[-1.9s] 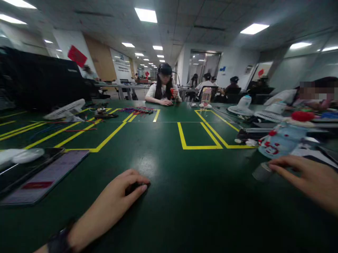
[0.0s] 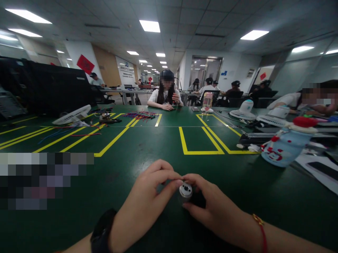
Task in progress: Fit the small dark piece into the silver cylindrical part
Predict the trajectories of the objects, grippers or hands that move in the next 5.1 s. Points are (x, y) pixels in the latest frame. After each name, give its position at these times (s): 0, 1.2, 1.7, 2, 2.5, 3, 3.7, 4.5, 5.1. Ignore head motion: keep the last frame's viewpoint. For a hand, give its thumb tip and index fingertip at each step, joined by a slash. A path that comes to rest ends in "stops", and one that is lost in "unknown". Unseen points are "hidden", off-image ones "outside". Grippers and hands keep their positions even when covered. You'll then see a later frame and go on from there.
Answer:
silver cylindrical part: (185, 193) (264, 180) (264, 180) (264, 180) (262, 180) (188, 188) (186, 186) (259, 172) (270, 179)
small dark ring piece: (181, 181) hidden (274, 172) hidden hidden hidden hidden (179, 193) (179, 193)
left hand: (181, 181)/(185, 185) (144, 190)/(151, 185) (147, 202)/(157, 190) (146, 202)/(156, 194) (147, 201)/(156, 193) (146, 200)/(156, 189) (182, 176)/(186, 179) (145, 175)/(147, 175) (147, 180)/(151, 178)
right hand: (188, 208)/(182, 182) (184, 200)/(179, 198) (279, 171)/(278, 172) (276, 171)/(273, 170) (269, 178)/(262, 168) (192, 193)/(183, 172) (187, 198)/(181, 182) (256, 174)/(255, 162) (182, 191)/(180, 191)

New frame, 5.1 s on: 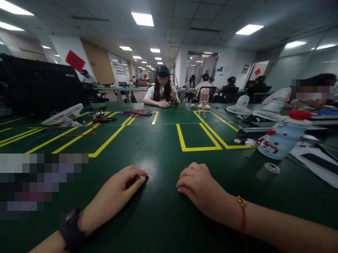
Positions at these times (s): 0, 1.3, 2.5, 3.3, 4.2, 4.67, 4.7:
silver cylindrical part: (268, 172) (268, 172) (189, 184) (260, 168) (260, 168) (259, 168) (256, 167)
left hand: (145, 178)/(149, 176) (147, 182)/(150, 177) (180, 188)/(182, 187) (144, 179)/(147, 176) (144, 181)/(149, 178) stops
right hand: (181, 187)/(179, 187) (270, 169)/(268, 161) (191, 194)/(186, 179) (210, 186)/(204, 169) (268, 159)/(268, 160) (263, 165)/(257, 156) (258, 165)/(252, 154)

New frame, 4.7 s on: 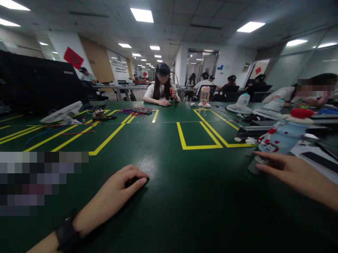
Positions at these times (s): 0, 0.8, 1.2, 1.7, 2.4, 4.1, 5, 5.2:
silver cylindrical part: (257, 165) (187, 179) (188, 179) (188, 179) (263, 170) (263, 170) (189, 178) (191, 176)
left hand: (146, 180)/(150, 177) (185, 166)/(188, 171) (187, 171)/(189, 172) (179, 187)/(182, 183) (148, 179)/(151, 177) (149, 183)/(153, 180) (190, 168)/(194, 170) (182, 171)/(185, 173)
right hand: (260, 163)/(253, 153) (186, 189)/(183, 174) (187, 190)/(184, 175) (190, 189)/(186, 173) (239, 177)/(240, 157) (270, 167)/(270, 156) (189, 189)/(185, 174) (193, 189)/(189, 175)

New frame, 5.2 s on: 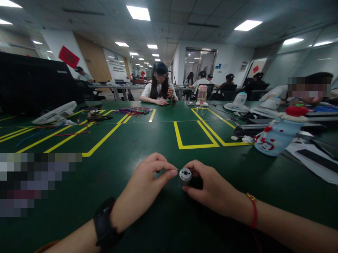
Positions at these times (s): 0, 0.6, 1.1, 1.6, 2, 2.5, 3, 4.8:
silver cylindrical part: (185, 177) (244, 164) (259, 167) (259, 167) (259, 167) (193, 177) (181, 181) (265, 172)
left hand: (177, 172)/(180, 174) (143, 178)/(147, 176) (140, 181)/(143, 179) (142, 182)/(146, 180) (142, 183)/(146, 180) (141, 183)/(146, 180) (181, 171)/(184, 175) (138, 184)/(143, 179)
right hand: (187, 190)/(184, 176) (242, 170)/(245, 156) (181, 191)/(175, 184) (265, 158)/(270, 162) (266, 161)/(261, 155) (196, 181)/(186, 162) (181, 192)/(178, 174) (188, 182)/(185, 180)

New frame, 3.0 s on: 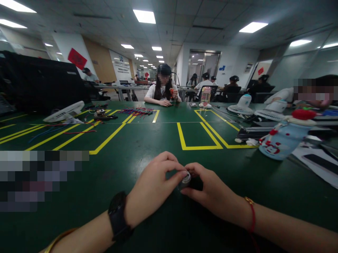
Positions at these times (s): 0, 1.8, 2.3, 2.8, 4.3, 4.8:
silver cylindrical part: (185, 181) (270, 174) (270, 174) (268, 174) (190, 175) (190, 177)
left hand: (185, 171)/(188, 175) (142, 183)/(147, 178) stops
right hand: (184, 192)/(182, 173) (191, 182)/(189, 180) unknown

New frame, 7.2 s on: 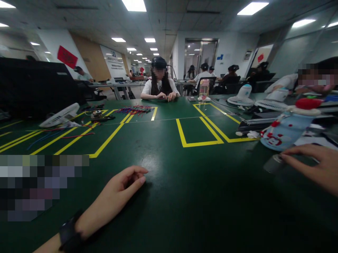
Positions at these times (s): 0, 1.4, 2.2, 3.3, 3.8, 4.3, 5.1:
silver cylindrical part: (274, 164) (191, 177) (268, 162) (272, 164) (272, 164) (270, 163) (189, 175)
small dark ring piece: hidden (189, 166) (181, 183) (282, 158) (280, 155) (246, 158) (188, 163)
left hand: (145, 177)/(148, 173) (187, 167)/(190, 170) (137, 181)/(141, 173) (142, 185)/(148, 181) (142, 187)/(148, 182) (141, 187)/(148, 182) (187, 165)/(191, 167)
right hand: (283, 157)/(283, 154) (191, 189)/(189, 172) (263, 167)/(264, 154) (288, 159)/(285, 159) (285, 157)/(284, 157) (277, 162)/(272, 152) (193, 187)/(189, 170)

